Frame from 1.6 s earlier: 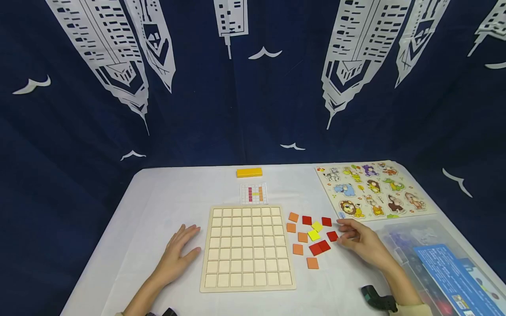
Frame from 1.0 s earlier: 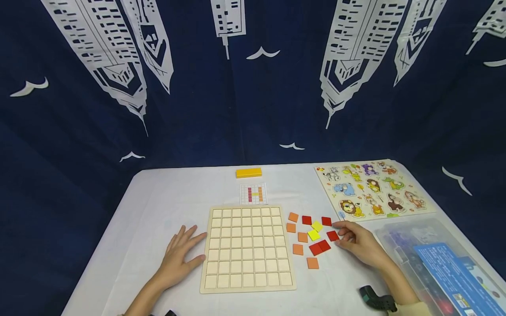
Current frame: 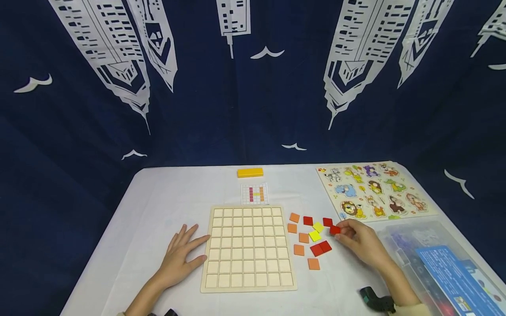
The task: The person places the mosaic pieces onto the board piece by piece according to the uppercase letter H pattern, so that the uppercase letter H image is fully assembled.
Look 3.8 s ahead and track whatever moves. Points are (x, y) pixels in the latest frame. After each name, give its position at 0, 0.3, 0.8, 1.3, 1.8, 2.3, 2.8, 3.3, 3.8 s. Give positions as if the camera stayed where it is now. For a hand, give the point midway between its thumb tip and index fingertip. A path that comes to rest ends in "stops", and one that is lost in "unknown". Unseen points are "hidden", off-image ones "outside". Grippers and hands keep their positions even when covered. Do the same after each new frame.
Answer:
red square tile: (335, 231) (313, 216) (248, 209) (238, 219) stops
right hand: (341, 232) (320, 219) (257, 210) (245, 220) (243, 222) (279, 214) (332, 227) (336, 237) (333, 241)

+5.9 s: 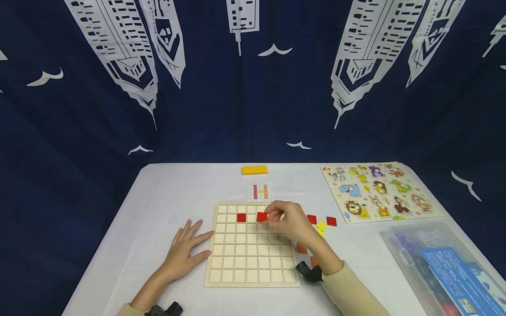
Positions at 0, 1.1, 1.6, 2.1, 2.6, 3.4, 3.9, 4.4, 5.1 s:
red square tile: (262, 217) (242, 227) stops
red square tile: (320, 249) (320, 249) (320, 249) (320, 249) (320, 249) (320, 249) (320, 249) (321, 249) (309, 235)
right hand: (272, 220) (250, 229) (249, 228) (294, 224) (331, 237) (328, 246) (327, 248) (328, 250) (319, 238)

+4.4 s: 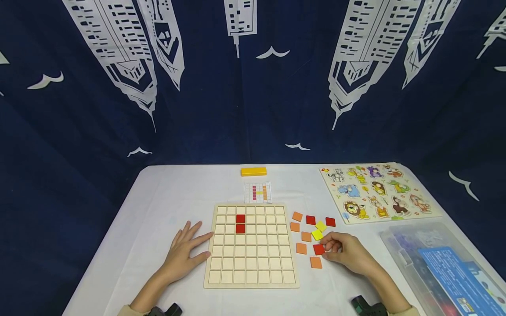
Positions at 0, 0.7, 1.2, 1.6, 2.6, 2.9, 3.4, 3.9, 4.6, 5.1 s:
red square tile: (319, 249) (307, 236) (257, 230) (241, 234) (240, 239) stops
right hand: (327, 250) (318, 238) (267, 233) (250, 236) (250, 240) (253, 238) (253, 239) (253, 239) (329, 209) (342, 215)

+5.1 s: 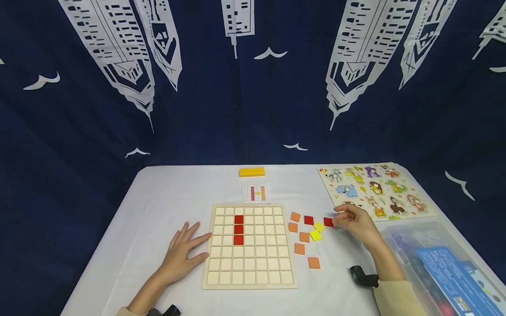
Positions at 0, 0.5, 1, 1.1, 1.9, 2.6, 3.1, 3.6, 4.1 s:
red square tile: (329, 222) (329, 222) (329, 222) (328, 222) (327, 221) (328, 221) (311, 211) (259, 222) (240, 242)
right hand: (340, 215) (338, 219) (336, 222) (336, 222) (336, 224) (337, 224) (320, 215) (269, 226) (249, 244)

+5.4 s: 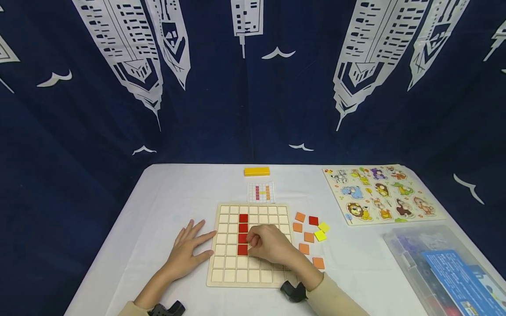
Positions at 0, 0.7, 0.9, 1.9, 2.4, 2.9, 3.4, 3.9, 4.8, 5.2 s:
red square tile: (314, 220) (314, 220) (314, 220) (313, 220) (314, 220) (313, 219) (311, 212) (267, 235) (244, 261) (242, 262)
right hand: (256, 247) (320, 208) (322, 211) (320, 219) (321, 221) (321, 220) (319, 215) (277, 239) (252, 261) (251, 263)

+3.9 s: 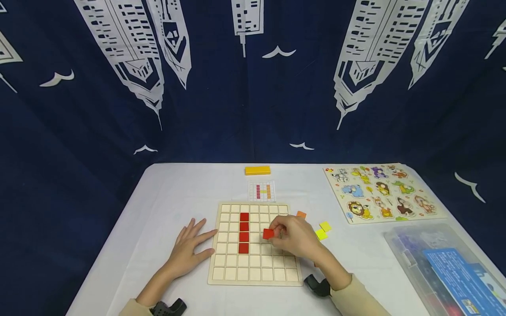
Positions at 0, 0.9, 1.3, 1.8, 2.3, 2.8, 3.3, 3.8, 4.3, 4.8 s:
red square tile: (268, 233) (244, 259) stops
right hand: (278, 237) (253, 260) (252, 262) (258, 251) (314, 224) (334, 223) (335, 224) (333, 225) (333, 227) (337, 228)

